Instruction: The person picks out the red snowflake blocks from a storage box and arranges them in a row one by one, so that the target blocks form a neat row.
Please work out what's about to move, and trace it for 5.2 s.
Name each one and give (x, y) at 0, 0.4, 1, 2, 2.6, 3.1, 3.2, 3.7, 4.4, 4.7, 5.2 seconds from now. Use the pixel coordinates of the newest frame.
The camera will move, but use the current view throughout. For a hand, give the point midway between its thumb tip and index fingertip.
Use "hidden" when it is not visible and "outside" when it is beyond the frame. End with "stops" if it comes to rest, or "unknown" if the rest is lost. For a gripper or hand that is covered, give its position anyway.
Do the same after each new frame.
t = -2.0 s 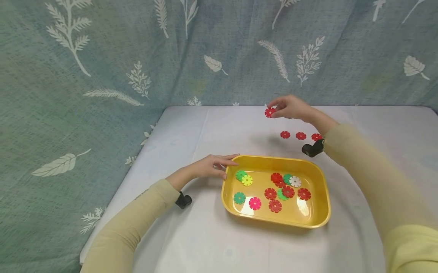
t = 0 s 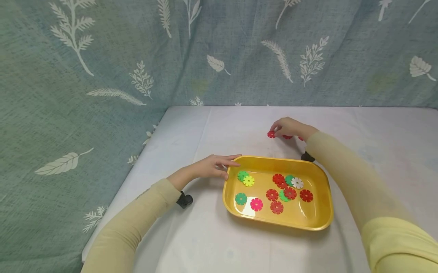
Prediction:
red snowflake block: (272, 195) (272, 195) (272, 195) (272, 195) (272, 195) (272, 195) (272, 195) (269, 191) (264, 178) (263, 159) (256, 126)
right hand: (264, 134) (263, 131) (260, 120) (257, 176) (258, 195) (264, 198) (264, 197) (261, 195) (255, 179) (253, 161) (247, 127)

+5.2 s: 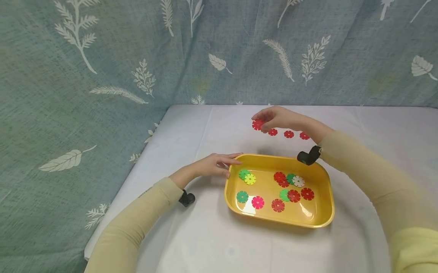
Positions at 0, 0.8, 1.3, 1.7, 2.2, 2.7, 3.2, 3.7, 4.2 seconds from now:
right hand: (248, 126) (246, 120) (248, 127) (248, 131) (249, 132) (252, 125) (274, 124) (300, 154) (315, 188)

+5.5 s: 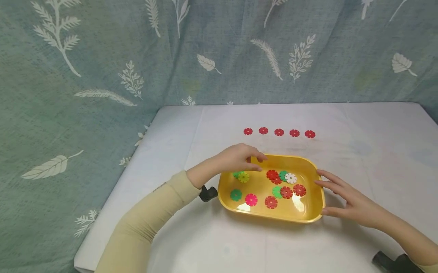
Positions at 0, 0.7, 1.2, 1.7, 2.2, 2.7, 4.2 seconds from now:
red snowflake block: (272, 175) (272, 175) (273, 175) (267, 174) (268, 182) (272, 179) (233, 122)
left hand: (255, 165) (271, 172) (267, 178) (259, 177) (260, 185) (268, 185) (230, 120)

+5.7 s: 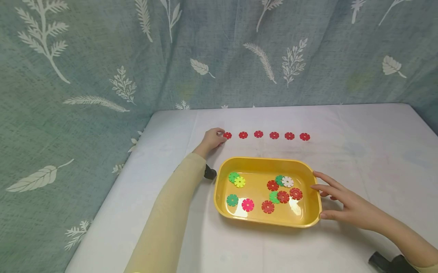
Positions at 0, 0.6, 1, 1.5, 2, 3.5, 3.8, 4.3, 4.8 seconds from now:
red snowflake block: (268, 207) (268, 207) (268, 207) (268, 207) (268, 207) (266, 205) (267, 206) (269, 203) (269, 196)
left hand: (218, 135) (217, 136) (219, 119) (247, 122) (268, 181) (258, 206) (259, 206) (262, 202) (263, 194)

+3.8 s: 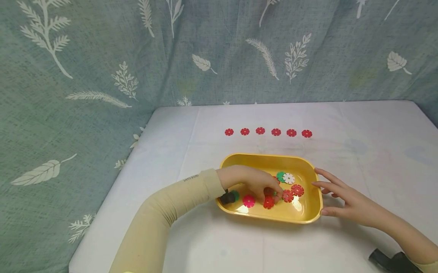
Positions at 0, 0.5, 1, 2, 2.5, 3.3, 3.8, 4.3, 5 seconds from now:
red snowflake block: (268, 202) (271, 199) (270, 193) (260, 137) (227, 111) (210, 122) (211, 129) (212, 132) (214, 132)
left hand: (260, 202) (263, 199) (264, 190) (253, 137) (219, 110) (202, 120) (202, 129) (203, 132) (204, 133)

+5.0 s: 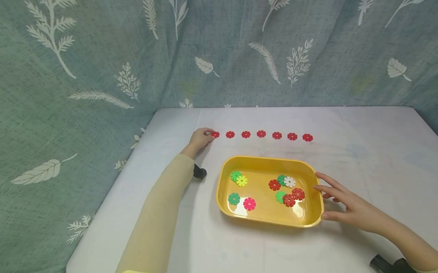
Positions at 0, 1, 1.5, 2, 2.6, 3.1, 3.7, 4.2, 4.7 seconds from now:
left hand: (206, 135) (231, 123) (260, 140) (282, 180) (284, 201) (283, 205) (281, 208) (281, 207) (288, 205)

